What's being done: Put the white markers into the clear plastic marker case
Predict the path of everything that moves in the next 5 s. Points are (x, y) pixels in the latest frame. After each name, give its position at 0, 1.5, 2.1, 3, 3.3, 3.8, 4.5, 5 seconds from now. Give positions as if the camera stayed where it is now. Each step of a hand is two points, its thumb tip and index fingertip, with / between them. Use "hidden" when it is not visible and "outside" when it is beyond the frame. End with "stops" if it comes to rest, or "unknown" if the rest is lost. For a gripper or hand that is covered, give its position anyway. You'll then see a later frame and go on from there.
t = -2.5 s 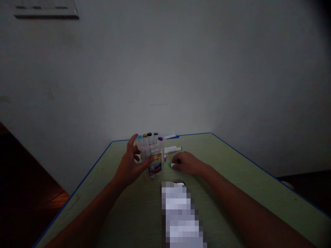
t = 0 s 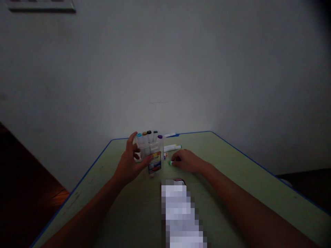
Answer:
right hand: (173, 163)/(172, 164) (199, 208)/(188, 191) (195, 203)/(187, 190) (175, 151)/(173, 154) (175, 154)/(174, 157) (175, 156)/(175, 160) stops

